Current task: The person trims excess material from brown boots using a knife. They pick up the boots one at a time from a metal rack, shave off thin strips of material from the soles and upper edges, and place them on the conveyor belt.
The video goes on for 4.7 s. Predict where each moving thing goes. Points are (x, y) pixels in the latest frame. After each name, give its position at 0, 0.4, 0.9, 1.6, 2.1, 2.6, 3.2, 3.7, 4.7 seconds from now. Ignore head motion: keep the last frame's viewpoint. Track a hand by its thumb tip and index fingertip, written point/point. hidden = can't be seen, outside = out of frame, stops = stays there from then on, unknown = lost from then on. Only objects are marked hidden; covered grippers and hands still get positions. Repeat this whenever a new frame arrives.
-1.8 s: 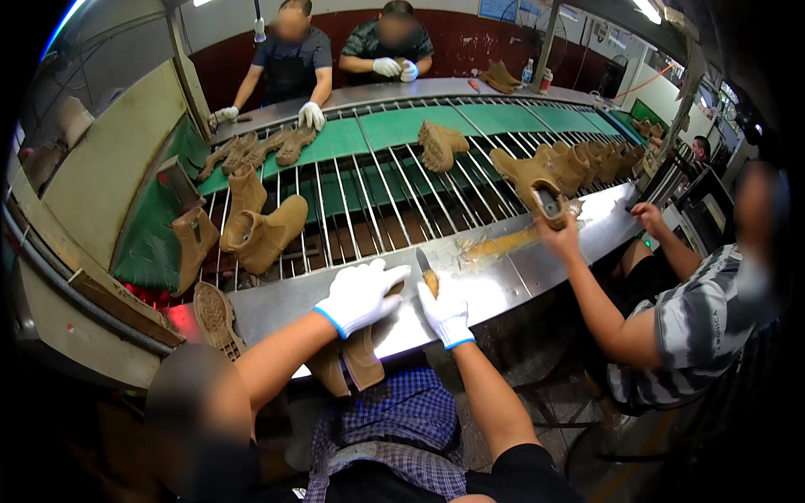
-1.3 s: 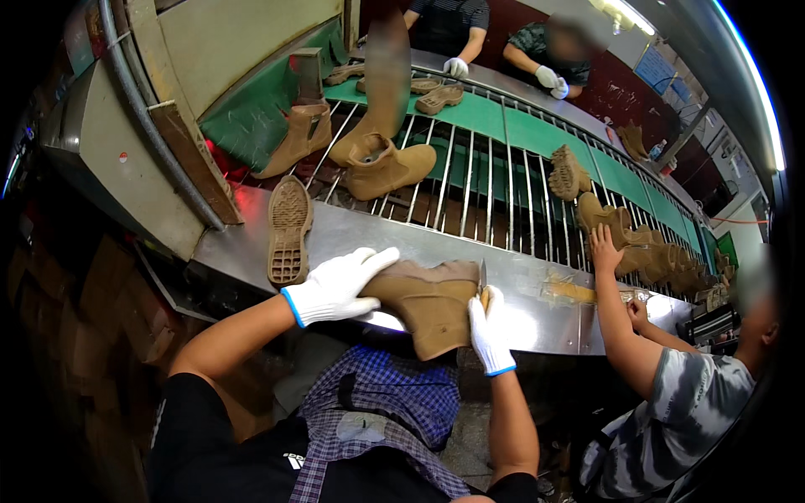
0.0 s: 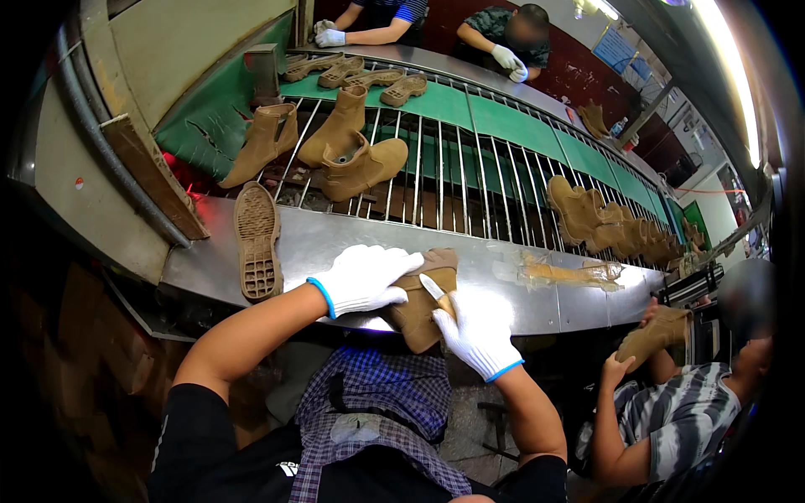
brown ankle boot with attached sole: (421, 299) (419, 299) (407, 301) (411, 305) (390, 308) (379, 299) (366, 310) (486, 188) (519, 195)
wooden-handled knife: (440, 297) (441, 306) (461, 287) (480, 291) (485, 302) (502, 300) stops
brown zippered boot upper: (361, 167) (361, 167) (361, 167) (361, 167) (361, 167) (361, 167) (361, 167) (361, 167) (373, 179)
left hand: (403, 297)/(415, 259) (400, 297)/(416, 271) (440, 290)/(442, 240) (437, 296)/(452, 254) (436, 290)/(440, 279) (343, 315)/(344, 309) (316, 280)/(330, 270) (323, 277)/(321, 265) (338, 280)/(333, 272)
right hand: (437, 313)/(449, 304) (439, 321)/(449, 310) (453, 295)/(456, 297) (473, 294)/(463, 297) (477, 311)/(491, 308) (402, 279)/(405, 255) (393, 292)/(379, 289) (519, 201)/(495, 194) (411, 133)/(397, 144)

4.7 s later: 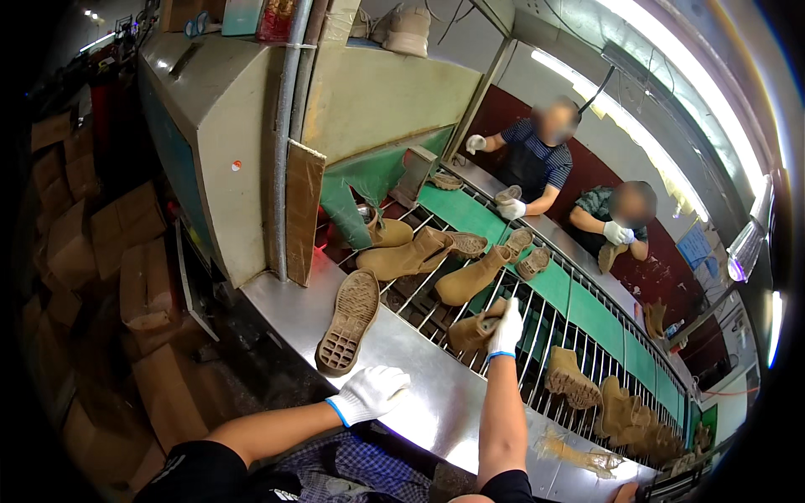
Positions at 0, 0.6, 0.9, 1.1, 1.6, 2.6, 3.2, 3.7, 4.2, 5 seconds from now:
brown zippered boot upper: (478, 329) (466, 414) (459, 421) (461, 421) (461, 423) (464, 431) (423, 493) outside outside outside
brown rubber sole: (347, 322) (347, 322) (347, 322) (347, 322) (347, 322) (345, 338) (334, 319) (425, 456) (417, 464) (420, 464)
left hand: (403, 392)/(403, 383) (405, 384)/(405, 378) (404, 381)/(403, 376) (409, 376)/(407, 369) (405, 374)/(404, 365) (391, 321)/(391, 299) (371, 272)/(369, 279) (443, 432)/(460, 410) (422, 486)/(454, 452) (410, 495)/(443, 452)
right hand: (514, 298)/(498, 300) (482, 392)/(474, 395) (486, 381)/(479, 379) (494, 373)/(488, 367) (494, 375)/(484, 370) (487, 404)/(474, 416) (452, 501)/(448, 487) (471, 502)/(432, 480) (433, 496)/(401, 481) (421, 494)/(397, 478)

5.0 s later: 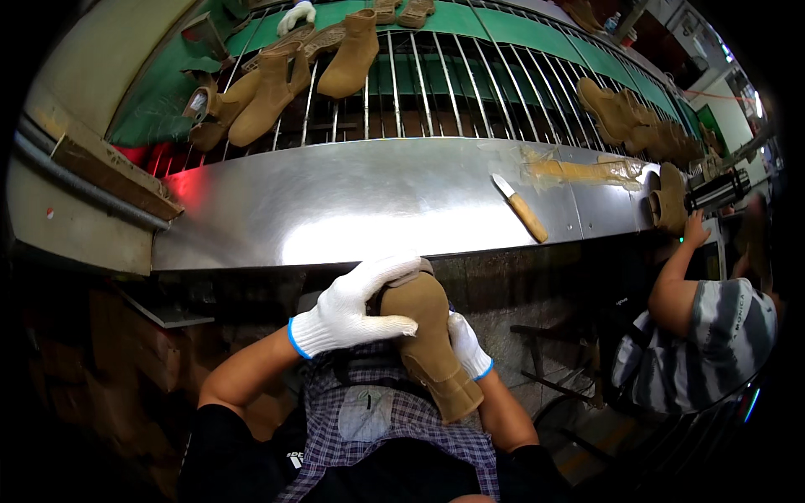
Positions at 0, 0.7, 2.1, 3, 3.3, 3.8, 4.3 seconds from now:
brown zippered boot upper: (428, 342) (422, 311) (410, 349) (352, 324) (353, 325) (352, 325) (358, 333)
brown rubber sole: (400, 287) (403, 230) (406, 285) (382, 276) (385, 265) (383, 277) (393, 280)
left hand: (410, 335)/(409, 258) (418, 292)/(431, 187) (389, 310)/(413, 253) (348, 285)/(363, 227) (352, 288)/(363, 238) (355, 278)/(359, 238) (375, 236)/(372, 240)
right hand: (444, 312)/(415, 308) (468, 279)/(408, 272) (441, 311)/(432, 249) (375, 316)/(394, 253) (399, 282)/(392, 243) (382, 264)/(382, 249) (390, 280)/(396, 253)

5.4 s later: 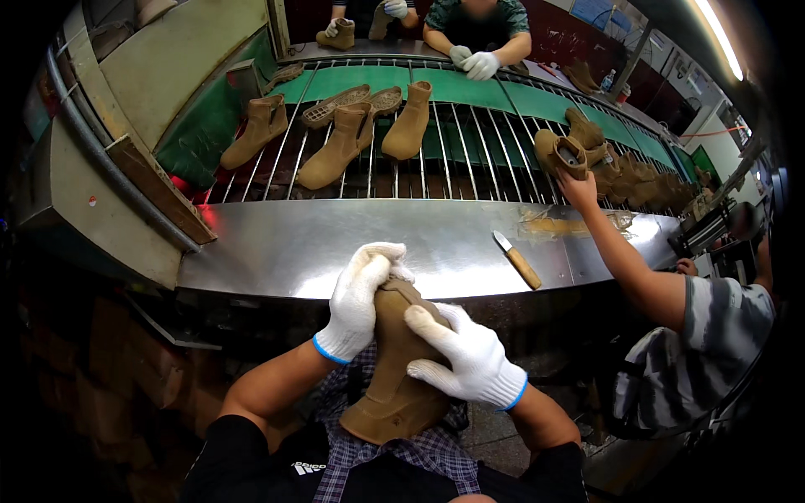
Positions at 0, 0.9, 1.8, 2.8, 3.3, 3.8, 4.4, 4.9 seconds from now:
brown zippered boot upper: (396, 371) (355, 261) (362, 238) (377, 257) (389, 244) (412, 229) (410, 218) (400, 228)
brown rubber sole: (415, 306) (391, 218) (421, 238) (432, 230) (430, 223) (431, 212) (433, 209) (423, 212)
left hand: (384, 265)/(401, 256) (321, 254)/(319, 221) (359, 277)/(342, 209) (370, 296)/(355, 234) (390, 286)/(356, 227) (415, 269)/(381, 210) (401, 248)/(377, 215) (399, 271)/(364, 221)
right hand: (411, 369)/(417, 299) (449, 311)/(460, 242) (443, 218)/(433, 203) (426, 265)/(417, 189) (463, 221)/(441, 192) (446, 218)/(425, 197) (433, 193)/(415, 177) (412, 230)/(414, 186)

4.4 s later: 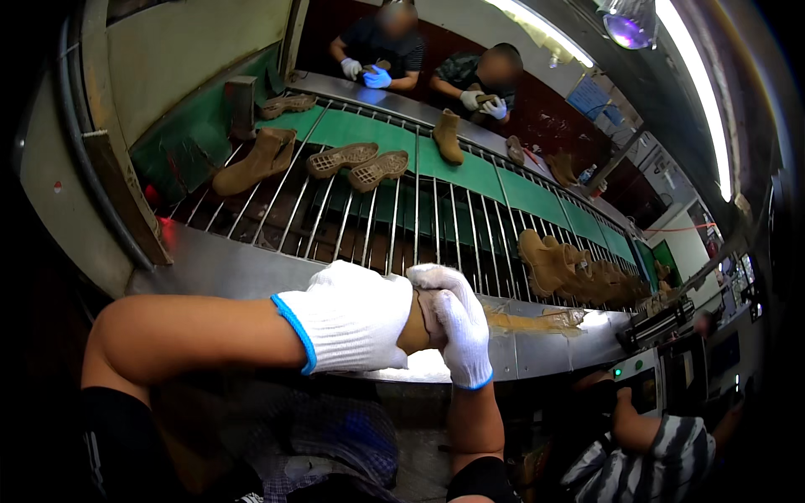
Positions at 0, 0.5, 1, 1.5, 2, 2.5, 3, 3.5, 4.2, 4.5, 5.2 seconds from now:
wooden-handled knife: (482, 362) (482, 362) (482, 362) (482, 362) (480, 338) (339, 322) (325, 319) (267, 347) (326, 314) (333, 307) (327, 318)
brown zippered boot upper: (410, 324) (399, 333) (397, 323) (388, 324) (293, 312) (310, 331) (318, 330) (317, 318) stops
brown rubber sole: (433, 318) (424, 321) (419, 314) (418, 313) (289, 283) (311, 295) (327, 293) (320, 290) (336, 283) (331, 277) (338, 280)
left hand: (398, 354)/(375, 312) (393, 376)/(363, 318) (390, 359)/(362, 305) (386, 359)/(353, 291) (262, 326)/(229, 322) (290, 352)/(251, 294) (305, 344)/(279, 290) (300, 328)/(275, 284) (303, 340)/(306, 285) (298, 340)/(304, 291) (308, 330)/(316, 275)
right hand: (438, 304)/(420, 280) (411, 337)/(419, 291) (407, 277)/(396, 267) (389, 259)/(381, 238) (484, 356)/(494, 338) (366, 334)/(376, 315) (347, 332)/(358, 318) (294, 361)/(309, 346) (330, 325)/(349, 325) (334, 313)/(349, 322) (330, 328)/(351, 326)

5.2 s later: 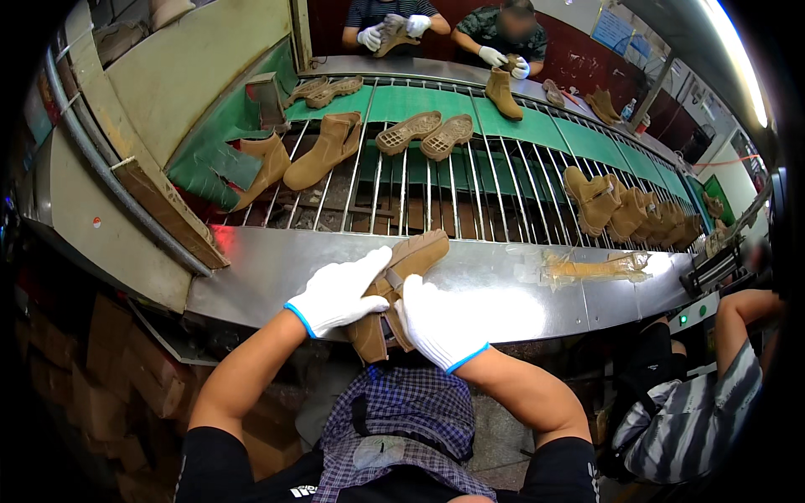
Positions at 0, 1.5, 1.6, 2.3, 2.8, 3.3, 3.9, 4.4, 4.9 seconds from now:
wooden-handled knife: (400, 289) (421, 278) (432, 267) (480, 278) (494, 283) (417, 300) (435, 282) (465, 300) (446, 286)
brown zippered boot upper: (390, 296) (397, 297) (395, 296) (387, 295) (400, 291) (404, 299) (409, 306) (415, 305) (408, 311)
brown rubber sole: (404, 253) (408, 248) (407, 248) (424, 244) (388, 252) (398, 264) (404, 269) (413, 263) (377, 274)
left hand: (383, 305)/(382, 252) (408, 288)/(388, 234) (404, 288)/(384, 234) (432, 268)/(440, 222) (348, 303)/(356, 233) (383, 292)/(382, 252) (380, 278)/(389, 263) (412, 282)/(411, 238) (432, 295)/(427, 245)
right hand: (404, 299)/(423, 294) (423, 293)/(435, 281) (429, 286)/(440, 271) (468, 292)/(484, 277) (478, 290)/(483, 281) (430, 317)/(430, 285) (442, 311)/(448, 271) (462, 313)/(467, 300) (442, 294)/(456, 296)

